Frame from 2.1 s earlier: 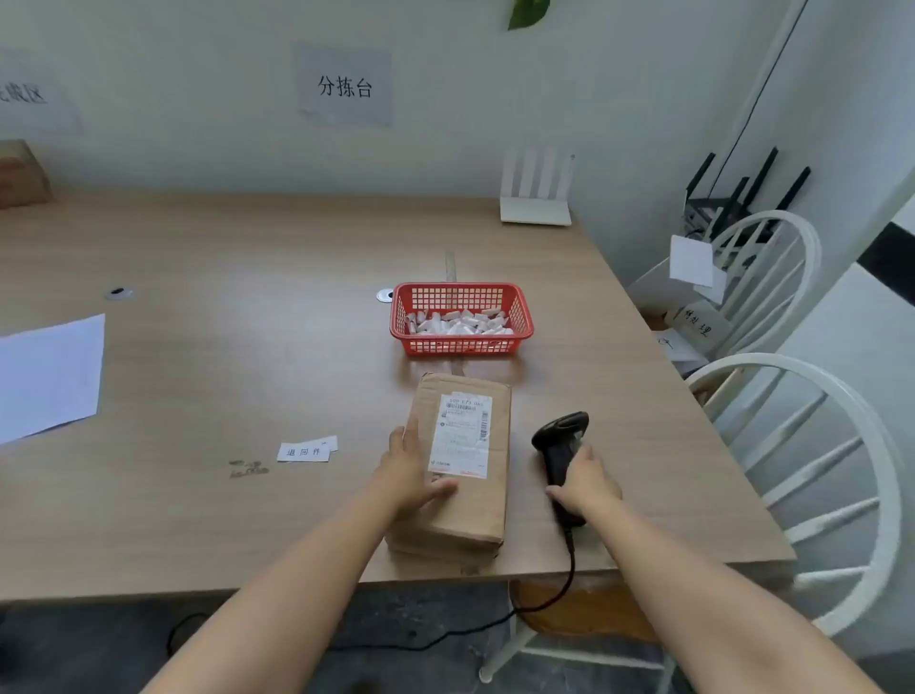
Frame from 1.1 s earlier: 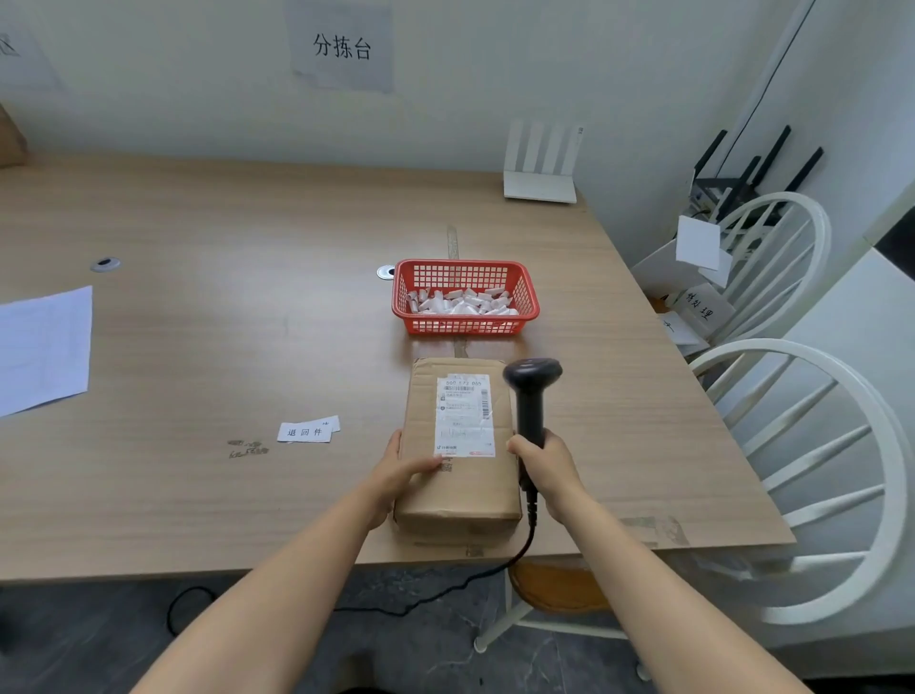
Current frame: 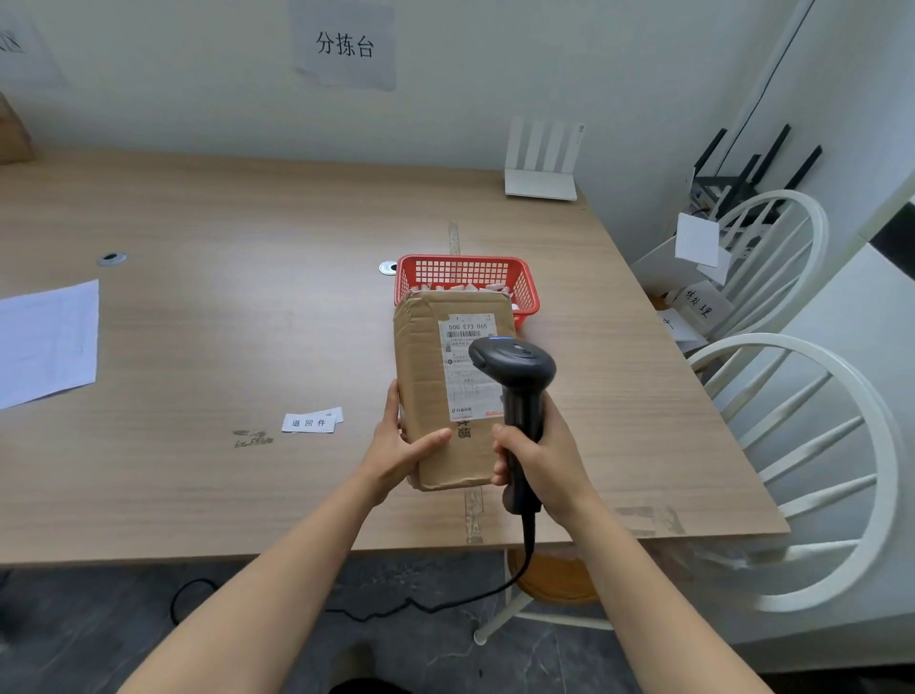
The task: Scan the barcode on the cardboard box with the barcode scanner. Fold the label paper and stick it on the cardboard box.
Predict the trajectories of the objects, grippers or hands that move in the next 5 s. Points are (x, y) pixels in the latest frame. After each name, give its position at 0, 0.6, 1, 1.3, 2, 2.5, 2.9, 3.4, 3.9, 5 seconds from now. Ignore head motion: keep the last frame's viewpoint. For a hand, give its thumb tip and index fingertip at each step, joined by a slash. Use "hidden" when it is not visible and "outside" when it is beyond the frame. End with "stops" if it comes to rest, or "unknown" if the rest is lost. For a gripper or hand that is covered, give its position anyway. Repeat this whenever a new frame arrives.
cardboard box with shipping label: (455, 389) (453, 383) (460, 402) (466, 407) (468, 411) stops
black barcode scanner: (520, 405) (523, 400) (536, 408) (548, 422) (589, 441) (584, 441) (591, 437) stops
small white label sticker: (309, 424) (309, 424) (309, 424) (309, 424) (309, 424) (309, 424) (313, 424) (318, 424) (321, 425) (331, 404)
left hand: (454, 430)/(411, 372) (453, 424)/(416, 369) (451, 432)/(407, 386) (442, 425)/(411, 402) (441, 424)/(423, 418) (372, 412)/(370, 420) (302, 427)/(291, 410) (301, 426)/(299, 413) (299, 426)/(300, 406) (306, 391)/(308, 398)
right hand: (491, 427)/(497, 407) (498, 422)/(504, 413) (509, 425)/(517, 414) (525, 438)/(531, 423) (567, 456)/(600, 447) (550, 387)/(576, 371) (328, 412)/(350, 401) (325, 430)/(339, 420) (335, 425)/(338, 425) (350, 396)/(350, 404)

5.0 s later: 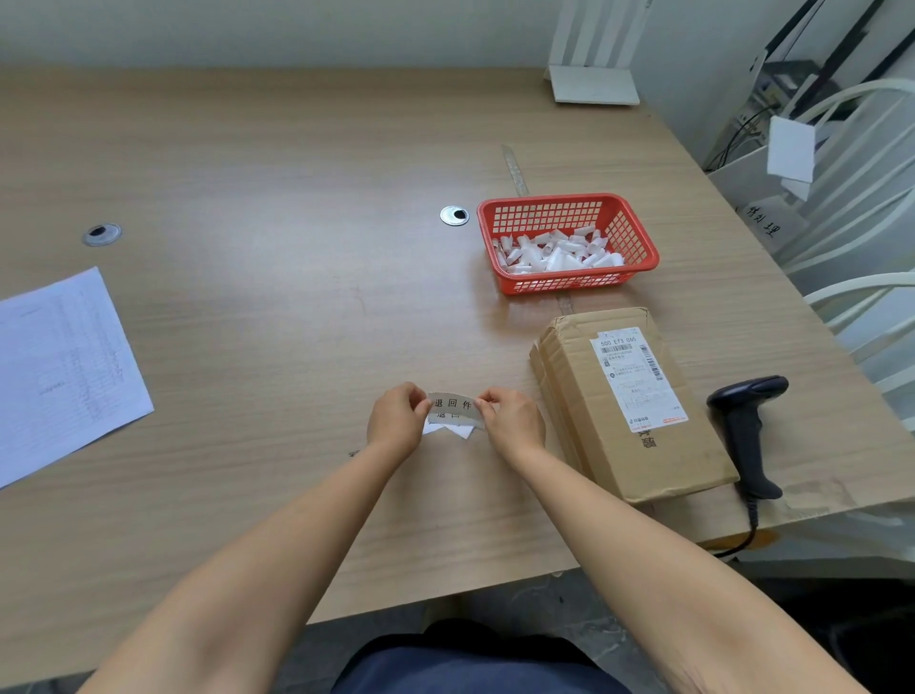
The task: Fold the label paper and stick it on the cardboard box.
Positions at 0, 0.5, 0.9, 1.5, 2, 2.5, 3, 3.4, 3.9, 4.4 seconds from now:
small white label sticker: (453, 406) (509, 328) (593, 294) (678, 290) (687, 296) (670, 288) (677, 288) (677, 287) (672, 281) (674, 289)
left hand: (425, 397)/(425, 402) (492, 324)/(496, 331) (592, 304)/(603, 302) (682, 290)/(701, 304) (692, 297)/(711, 308) (677, 288)/(692, 296) (680, 291)/(699, 300) (685, 284)/(706, 288) (682, 284)/(704, 285) (684, 292)/(709, 291)
right hand: (480, 397)/(476, 404) (515, 337)/(516, 330) (602, 304)/(596, 289) (699, 296)/(685, 284) (703, 308)/(696, 297) (686, 296)/(677, 284) (691, 288)/(682, 288) (689, 288)/(682, 281) (691, 292)/(680, 272) (694, 291)/(682, 283)

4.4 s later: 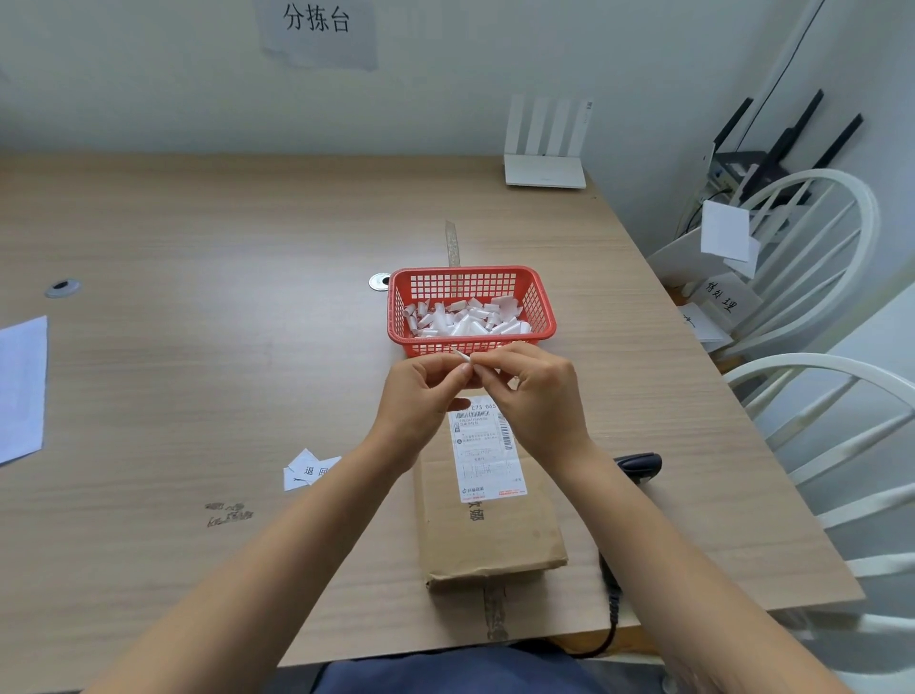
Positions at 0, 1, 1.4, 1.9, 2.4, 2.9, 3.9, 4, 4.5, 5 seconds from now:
small white label sticker: (465, 358) (468, 367) (468, 367) (508, 333) (556, 300) (511, 321) (493, 332) (480, 340) (478, 372) (470, 387)
white sticker backing paper: hidden hidden hidden (467, 349) (440, 285) (420, 303) hidden hidden hidden hidden
left hand: (473, 362)/(489, 362) (471, 374)/(485, 385) (471, 375)/(487, 388) (448, 358)/(461, 367) (431, 287)/(440, 293) (407, 307)/(405, 313) (486, 334)/(494, 338) (485, 346)/(486, 345) (460, 364)/(461, 371) (456, 379)/(444, 385)
right hand: (476, 361)/(473, 352) (469, 373)/(483, 387) (477, 370)/(481, 377) (533, 324)/(532, 329) (583, 296)/(578, 292) (530, 319)/(526, 314) (496, 340)/(493, 346) (486, 349)/(482, 350) (496, 362)/(501, 364) (486, 373)/(491, 379)

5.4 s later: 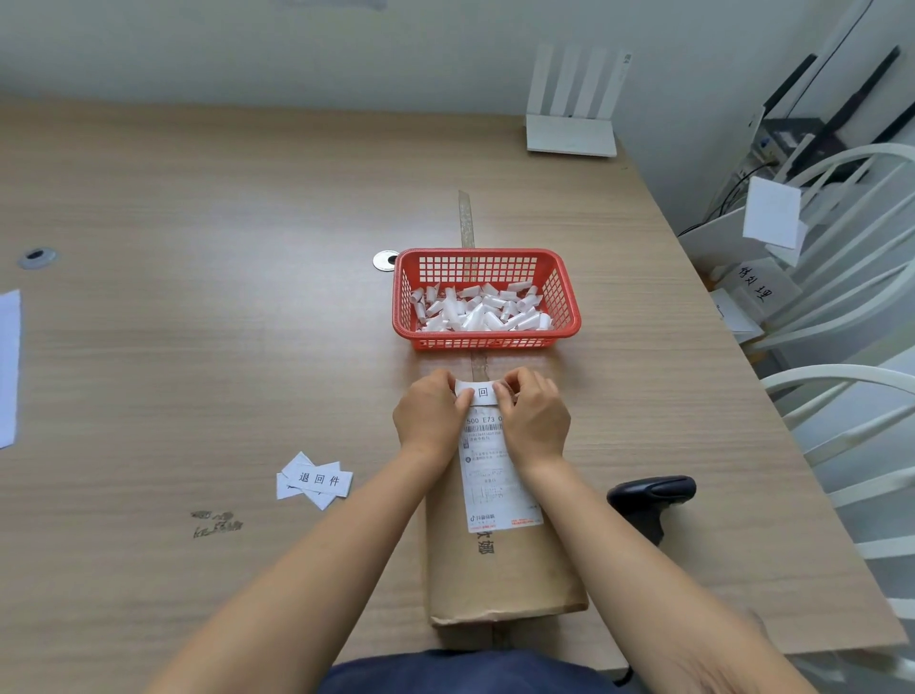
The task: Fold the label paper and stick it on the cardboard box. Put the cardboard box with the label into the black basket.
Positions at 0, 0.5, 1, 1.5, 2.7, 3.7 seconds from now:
cardboard box with shipping label: (500, 505) (500, 505) (491, 494) (503, 494) outside outside
small white label sticker: (480, 392) (485, 393) (479, 398) (507, 398) outside outside
left hand: (465, 381)/(451, 386) (457, 384)/(436, 369) (470, 484)/(434, 428) (493, 557)/(445, 438) outside outside
right hand: (498, 381)/(506, 387) (526, 384)/(533, 373) (513, 494)/(524, 430) (512, 550)/(546, 452) outside outside

